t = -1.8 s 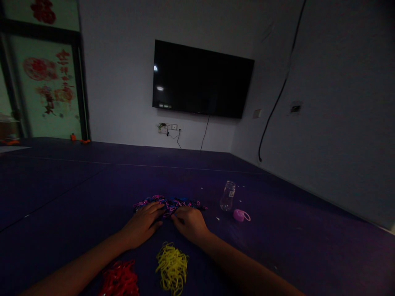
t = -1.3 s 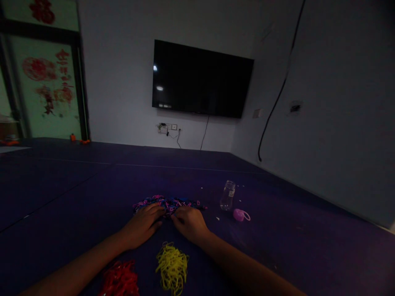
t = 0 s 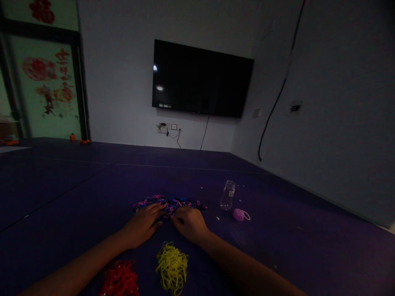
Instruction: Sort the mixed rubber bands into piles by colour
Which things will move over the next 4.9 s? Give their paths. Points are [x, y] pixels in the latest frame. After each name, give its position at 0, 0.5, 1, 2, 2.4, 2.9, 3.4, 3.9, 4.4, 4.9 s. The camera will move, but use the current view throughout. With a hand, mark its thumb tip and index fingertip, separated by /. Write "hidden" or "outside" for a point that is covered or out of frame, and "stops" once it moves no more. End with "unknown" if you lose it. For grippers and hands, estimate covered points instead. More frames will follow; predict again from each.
left hand: [160, 223]/[168, 214] [161, 223]/[168, 215] [160, 223]/[168, 215] [160, 223]/[167, 215] [157, 218]/[164, 206] [158, 219]/[163, 215] [157, 219]/[165, 211] [158, 220]/[163, 212] [158, 219]/[162, 213] [157, 219]/[167, 208]

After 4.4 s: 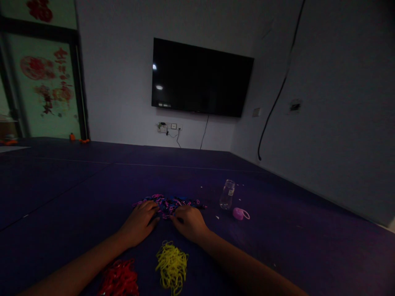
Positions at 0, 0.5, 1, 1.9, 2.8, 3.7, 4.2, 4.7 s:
small bunch of blue rubber bands: hidden hidden [174, 207] [174, 208] [175, 210] [178, 212] [176, 213] [177, 217]
left hand: [158, 219]/[162, 212] [157, 218]/[167, 207] [158, 221]/[174, 213] [159, 224]/[173, 210] [159, 227]/[176, 213] [160, 227]/[176, 214] [160, 228]/[175, 214] [162, 228]/[175, 220]
right hand: [171, 217]/[175, 223] [172, 215]/[175, 222] [175, 212]/[172, 215] [174, 213]/[173, 218] [174, 215]/[176, 219] [176, 215]/[177, 218] [174, 217]/[175, 219] [174, 219]/[173, 220]

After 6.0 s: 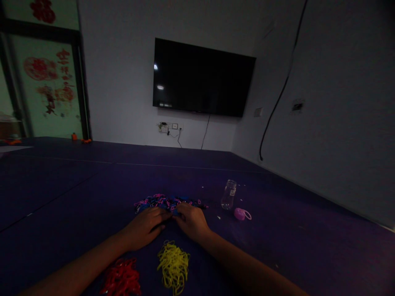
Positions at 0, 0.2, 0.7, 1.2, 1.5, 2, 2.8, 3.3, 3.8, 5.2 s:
small bunch of blue rubber bands: [175, 212] [175, 211] [175, 211] [174, 212] [174, 213] [169, 221] [167, 222] [167, 222] [167, 221] [176, 215]
left hand: [163, 227]/[176, 219] [160, 221]/[170, 216] [155, 213]/[160, 206] [156, 215]/[161, 207] [159, 215]/[164, 210] [166, 227]/[169, 221] [167, 229]/[167, 225] [166, 226]/[166, 225] [168, 227]/[167, 225] [166, 222]/[164, 225]
right hand: [176, 217]/[175, 219] [178, 216]/[175, 219] [179, 217]/[177, 220] [178, 216]/[175, 220] [176, 218]/[177, 221] [171, 226]/[172, 228] [170, 229]/[170, 232] [174, 228]/[169, 230] [174, 228]/[169, 231] [174, 216]/[177, 220]

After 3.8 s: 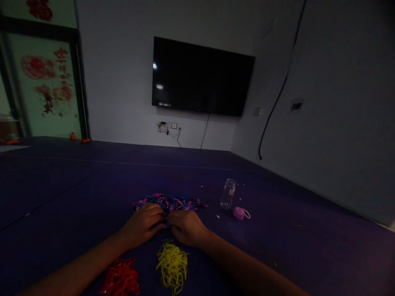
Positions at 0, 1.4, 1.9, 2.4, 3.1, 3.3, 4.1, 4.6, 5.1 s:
small bunch of blue rubber bands: [167, 220] [175, 214] hidden hidden hidden hidden hidden hidden [177, 210]
left hand: [167, 227]/[166, 225] [165, 222]/[164, 225] [157, 213]/[159, 215] [158, 213]/[161, 212] [145, 213]/[159, 207] [147, 213]/[162, 207] [152, 213]/[160, 210] [153, 213]/[160, 214] [155, 217]/[170, 210]
right hand: [174, 227]/[169, 230] [174, 215]/[176, 220] [178, 210]/[182, 219] [176, 211]/[180, 220] [177, 213]/[181, 221] [177, 213]/[180, 221] [176, 212]/[180, 221] [176, 212]/[179, 220] [176, 212]/[177, 216]

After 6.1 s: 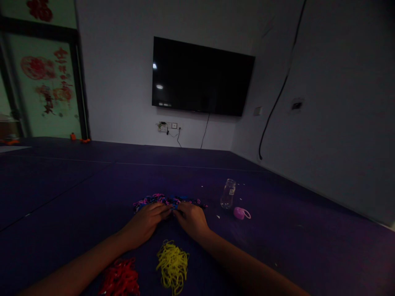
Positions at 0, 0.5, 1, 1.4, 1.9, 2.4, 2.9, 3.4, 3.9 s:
right hand: [176, 212]/[174, 214] [175, 212]/[175, 217] [176, 213]/[175, 216] [176, 213]/[176, 216] [173, 214]/[175, 217] [175, 213]/[176, 217] [172, 215]/[172, 220] [170, 217]/[170, 223] [173, 213]/[176, 215]

